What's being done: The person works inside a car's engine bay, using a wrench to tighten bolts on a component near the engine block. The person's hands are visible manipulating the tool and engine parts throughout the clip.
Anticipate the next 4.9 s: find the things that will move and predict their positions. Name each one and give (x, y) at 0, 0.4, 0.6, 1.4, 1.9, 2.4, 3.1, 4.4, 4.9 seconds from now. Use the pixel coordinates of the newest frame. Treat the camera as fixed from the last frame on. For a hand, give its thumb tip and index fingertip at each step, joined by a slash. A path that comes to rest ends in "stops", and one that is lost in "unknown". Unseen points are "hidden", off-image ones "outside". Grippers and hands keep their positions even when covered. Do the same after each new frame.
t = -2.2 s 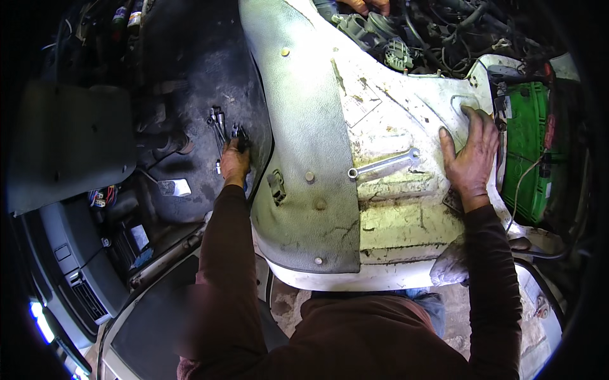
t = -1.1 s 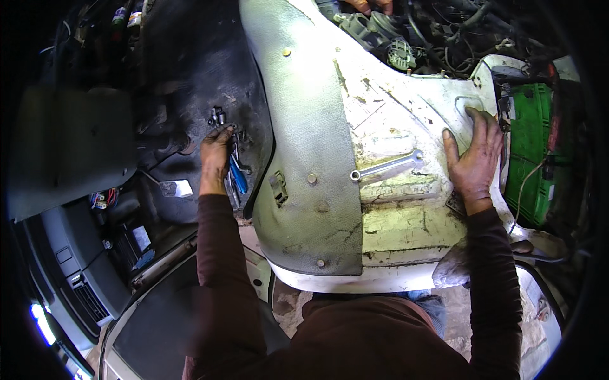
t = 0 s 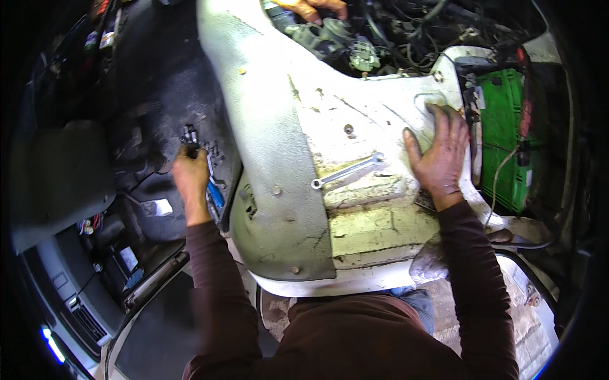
left hand: (203, 149)/(196, 147) (209, 162)/(203, 158) (207, 171)/(201, 168) (218, 154)/(209, 150) (217, 165)/(207, 160) (222, 160)/(211, 153) (217, 161)/(214, 154) (229, 171)/(217, 155) (350, 133)/(339, 121)
right hand: (411, 133)/(433, 105) (418, 126)/(438, 100) (419, 124)/(438, 97) (426, 121)/(442, 96) (429, 121)/(443, 96) unknown

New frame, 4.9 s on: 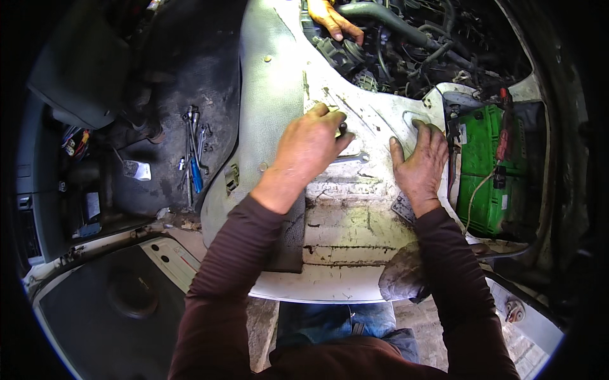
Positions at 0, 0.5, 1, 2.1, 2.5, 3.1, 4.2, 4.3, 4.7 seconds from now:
left hand: (341, 133)/(334, 121) (205, 129)/(196, 129) (198, 141)/(193, 138) (401, 88)/(400, 83) (381, 101)/(377, 103) (402, 106)/(380, 112) (390, 106)/(379, 112) stops
right hand: (394, 143)/(418, 120) (394, 144)/(418, 123) (392, 148)/(417, 126) (433, 89)/(435, 87) (397, 75)/(399, 77) (391, 85)/(400, 91) (388, 109)/(389, 113) (388, 108)/(390, 114) (394, 104)/(390, 106)

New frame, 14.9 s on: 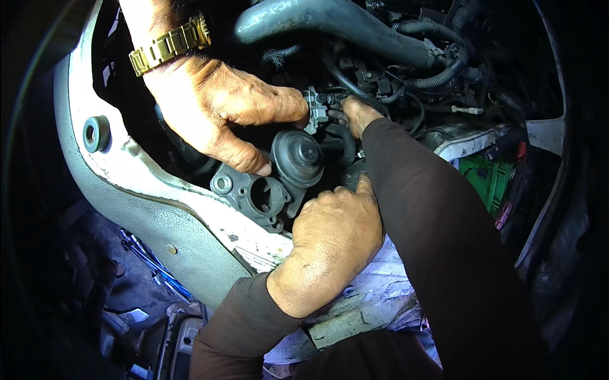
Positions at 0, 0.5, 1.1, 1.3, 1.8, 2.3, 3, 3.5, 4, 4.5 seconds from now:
silver combination wrench: hidden hidden hidden hidden hidden hidden hidden (138, 256) (323, 358) (442, 161)
left hand: (358, 211)/(352, 184) (362, 210)/(353, 185) (370, 207)/(357, 184) (370, 208)/(356, 185) (373, 194)/(346, 187) (149, 296)/(142, 288) (170, 258)/(151, 254) (143, 252)/(135, 253) (305, 337)/(304, 339) (376, 201)/(372, 180)
right hand: (343, 100)/(337, 102) (352, 91)/(344, 97) (344, 92)/(338, 98) (343, 93)/(336, 99) (401, 122)/(393, 104) (409, 130)/(414, 113) (399, 122)/(406, 103) (400, 131)/(409, 115) (438, 152)/(419, 145) (434, 172)/(423, 156)

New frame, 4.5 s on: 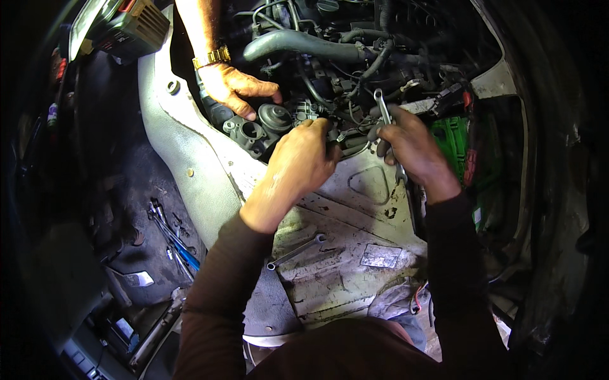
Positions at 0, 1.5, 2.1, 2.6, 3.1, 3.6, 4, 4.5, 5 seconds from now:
silver combination wrench: (387, 120) (361, 93) (360, 92) (360, 91) (340, 90) hidden hidden hidden hidden
left hand: (337, 154)/(336, 142) (315, 111)/(306, 105) (324, 107)/(310, 97) (327, 104)/(309, 94) (329, 103)/(315, 95) stops
right hand: (380, 127)/(373, 120) (373, 108)/(369, 87) (370, 105)/(368, 87) (373, 105)/(368, 86) (354, 112)/(357, 109) (337, 115)/(344, 114) (336, 119)/(344, 119) (339, 121)/(345, 126) (334, 114)/(336, 123)

